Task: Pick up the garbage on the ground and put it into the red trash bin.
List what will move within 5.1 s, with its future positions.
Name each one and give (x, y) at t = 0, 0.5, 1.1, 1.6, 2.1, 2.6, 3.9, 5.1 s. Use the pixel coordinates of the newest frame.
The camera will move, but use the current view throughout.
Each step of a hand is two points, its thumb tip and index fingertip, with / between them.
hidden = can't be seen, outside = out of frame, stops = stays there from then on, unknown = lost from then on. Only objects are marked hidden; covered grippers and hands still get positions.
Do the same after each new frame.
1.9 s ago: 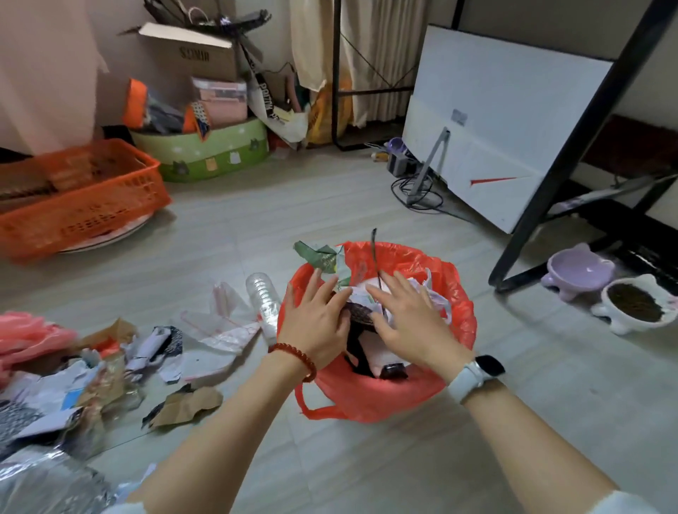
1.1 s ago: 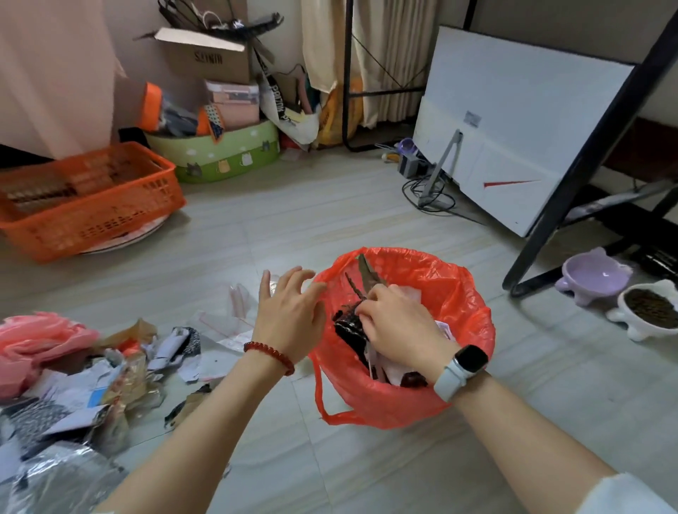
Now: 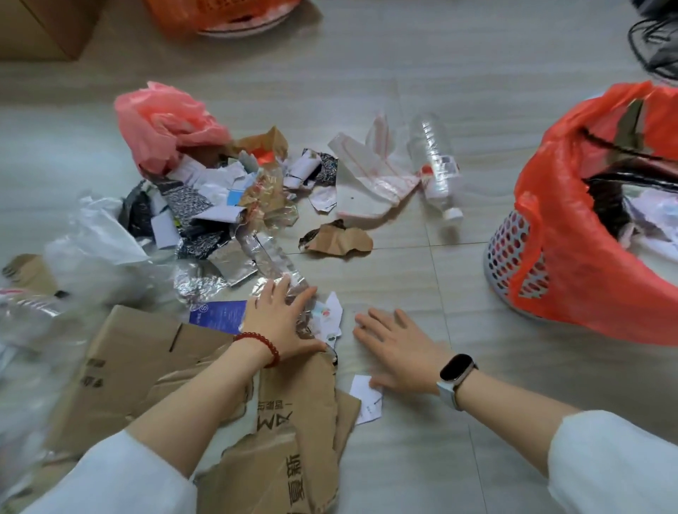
silver foil wrapper: (291, 291) (314, 309) (324, 193) outside outside (610, 207) (662, 212) (662, 212)
white paper scrap: (367, 399) (363, 412) (416, 282) outside outside outside hidden hidden
translucent zip bag with pink stripes: (371, 175) (371, 175) (371, 175) (371, 175) (371, 175) (371, 175) (365, 172) (378, 144)
small black plastic scrap: (311, 235) (311, 235) hidden hidden hidden hidden hidden (269, 263)
torn brown cardboard scrap: (340, 241) (340, 241) (340, 241) (340, 241) (340, 241) (340, 241) (353, 232) (283, 224)
left hand: (324, 341)/(311, 281) (323, 336)/(326, 311) (317, 195)/(306, 187) outside (669, 164)/(642, 82) (607, 190)/(580, 185) (349, 244)/(338, 212) (272, 230)/(270, 234)
right hand: (367, 374)/(352, 320) (370, 407)/(355, 391) (434, 281)/(434, 284) outside outside (595, 232)/(571, 188) (347, 211)/(369, 166) (381, 172)/(378, 159)

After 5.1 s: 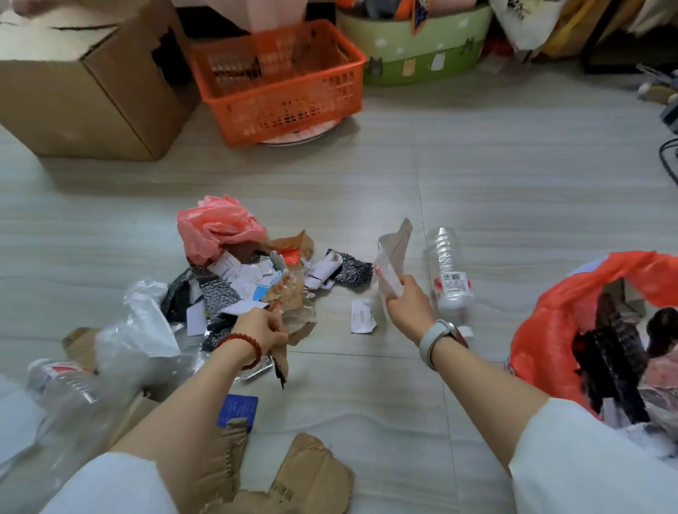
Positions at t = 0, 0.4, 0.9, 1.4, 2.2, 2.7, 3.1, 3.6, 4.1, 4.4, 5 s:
translucent zip bag with pink stripes: (392, 260) (374, 278) (385, 295) (428, 266) (649, 351) (617, 363) (606, 370) (623, 387) (646, 363) stops
small black plastic scrap: (279, 368) (280, 378) (328, 380) (352, 253) outside outside (587, 321) (595, 344) (603, 370) stops
torn brown cardboard scrap: (297, 331) (276, 357) (278, 343) stops
small white label: (363, 316) (363, 316) (363, 316) (363, 316) (363, 316) (363, 316) (363, 316) (363, 316) (363, 316) (363, 316) (352, 304)
crumpled brown tape: (288, 291) (288, 291) (288, 291) (288, 291) (288, 291) (288, 291) (288, 291) (288, 291) (288, 291) (288, 291) (301, 298)
left hand: (286, 336)/(283, 339) (274, 349)/(269, 352) (308, 379)/(323, 356) (345, 269)/(348, 247) (639, 306)/(641, 304) (619, 329)/(639, 337) (611, 407)/(602, 353) (658, 359)/(641, 332) (351, 245)/(357, 235) (283, 290)/(282, 274) (307, 314)/(304, 300)
right hand: (390, 293)/(390, 277) (373, 314)/(372, 305) (384, 323)/(388, 320) (431, 262)/(443, 254) outside/(656, 388) (661, 442)/(639, 376) (627, 433)/(639, 351) outside/(666, 348) (424, 260)/(409, 249) (360, 312)/(352, 292) (366, 325)/(350, 306)

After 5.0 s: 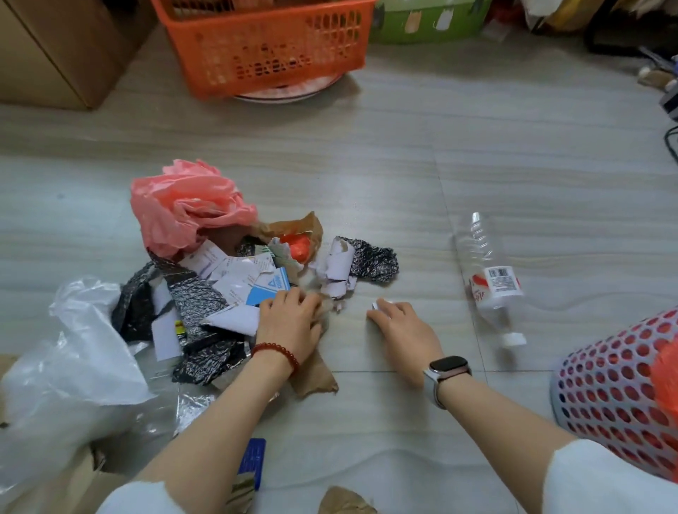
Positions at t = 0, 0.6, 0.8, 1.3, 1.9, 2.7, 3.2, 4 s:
black bubble wrap with crumpled white paper: (360, 263) (362, 259) (366, 268) (386, 311) (383, 315) (410, 301) outside outside
crumpled brown tape: (307, 299) (234, 315) (275, 328) (311, 366) (257, 355) (326, 299) outside outside
left hand: (319, 320)/(313, 302) (233, 281)/(240, 273) (305, 333)/(283, 314) (313, 361)/(322, 350) (267, 299)/(281, 303) (319, 324)/(320, 264) outside outside
right hand: (396, 332)/(372, 309) (332, 287)/(324, 251) (329, 311)/(324, 281) (386, 330)/(369, 300) (399, 332)/(398, 281) (416, 329)/(408, 294) outside outside

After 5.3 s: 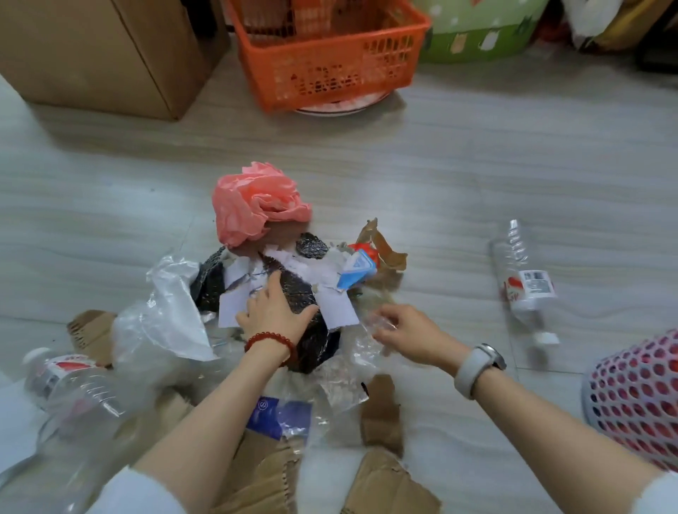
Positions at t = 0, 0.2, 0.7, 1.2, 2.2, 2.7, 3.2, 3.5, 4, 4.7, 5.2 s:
clear plastic bag: (355, 355) (392, 331) (480, 287) (524, 286) (671, 226) outside outside outside outside outside outside
black bubble wrap piece: (295, 288) (311, 276) (343, 268) (428, 310) (605, 276) outside outside hidden hidden hidden hidden
black foil snack wrapper: (316, 348) (316, 348) (316, 348) (316, 348) (316, 348) (316, 348) (316, 348) (316, 348) (316, 348) (316, 348) (339, 329)
left hand: (314, 300)/(275, 269) (329, 281)/(297, 276) (326, 279)/(351, 265) (433, 305)/(425, 289) (593, 224)/(577, 244) outside outside outside outside (526, 276)/(529, 253) (357, 393)/(347, 322)
right hand: (378, 329)/(372, 326) (425, 308)/(409, 297) (541, 298)/(514, 273) (623, 299)/(581, 250) (610, 266)/(634, 263) outside outside outside outside outside/(654, 242) (391, 385)/(386, 341)

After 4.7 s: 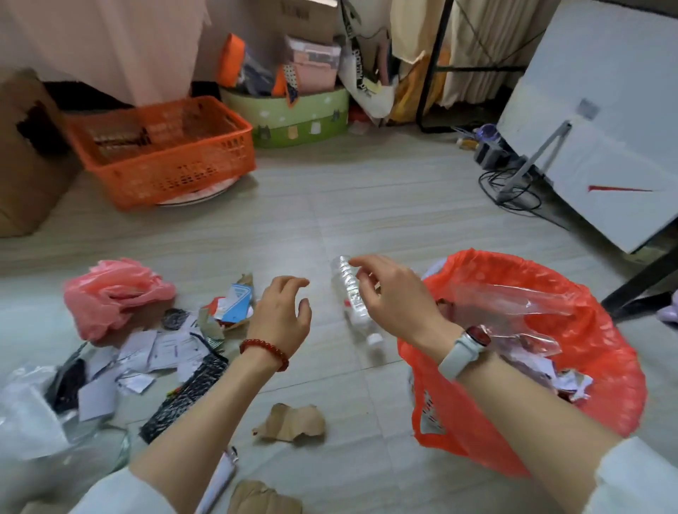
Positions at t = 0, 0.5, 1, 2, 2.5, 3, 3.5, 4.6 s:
black foil snack wrapper: (185, 397) (201, 385) (160, 390) (127, 380) (130, 389) (127, 410) (251, 289) (503, 371)
printed white paper with tape scrap: hidden (192, 351) (206, 367) (191, 400) (190, 401) (204, 408) (313, 251) (538, 330)
left hand: (302, 299)/(306, 282) (225, 437)/(213, 377) (150, 390)/(153, 373) (185, 355)/(191, 328) (187, 358)/(185, 349) (176, 373)/(179, 370) (247, 284)/(251, 285) (486, 345)/(466, 340)
right hand: (361, 272)/(347, 260) (254, 419)/(251, 381) (236, 374)/(230, 344) (205, 407)/(197, 372) (214, 392)/(210, 374) (230, 402)/(228, 402) (319, 274)/(318, 270) (515, 343)/(488, 321)

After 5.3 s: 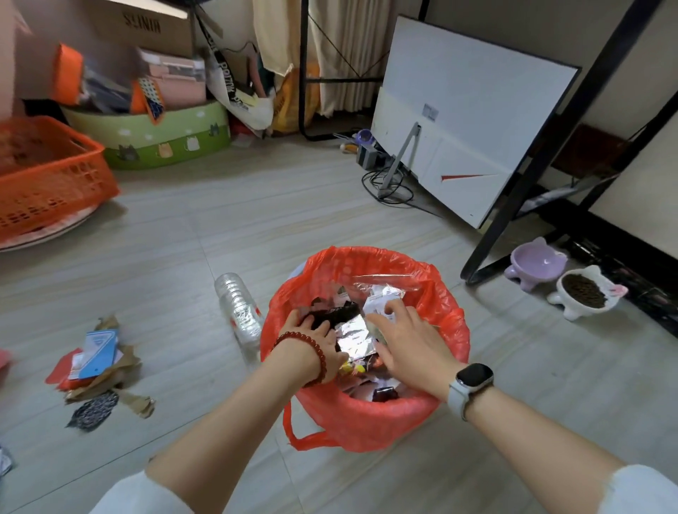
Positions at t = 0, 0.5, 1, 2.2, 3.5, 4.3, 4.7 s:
black foil snack wrapper: (350, 341) (335, 356) stops
printed white paper with tape scrap: (381, 301) (371, 309) (359, 317) hidden hidden hidden hidden
bunch of blue, red and brown scraps: (95, 358) (95, 358) (95, 358) (101, 393) (122, 364) (367, 281) (351, 341)
torn white paper pieces: outside outside outside (5, 468) (44, 448) (339, 287) (307, 331)
left hand: (346, 348)/(333, 323) (278, 297)/(283, 302) outside (28, 465)/(21, 438) (27, 474)/(45, 427) (341, 293)/(341, 253) (253, 286)/(259, 271)
right hand: (373, 339)/(367, 311) (339, 290)/(343, 301) (105, 357)/(103, 338) (102, 443)/(75, 411) (137, 368)/(124, 360) (384, 279)/(374, 266) (311, 263)/(301, 258)

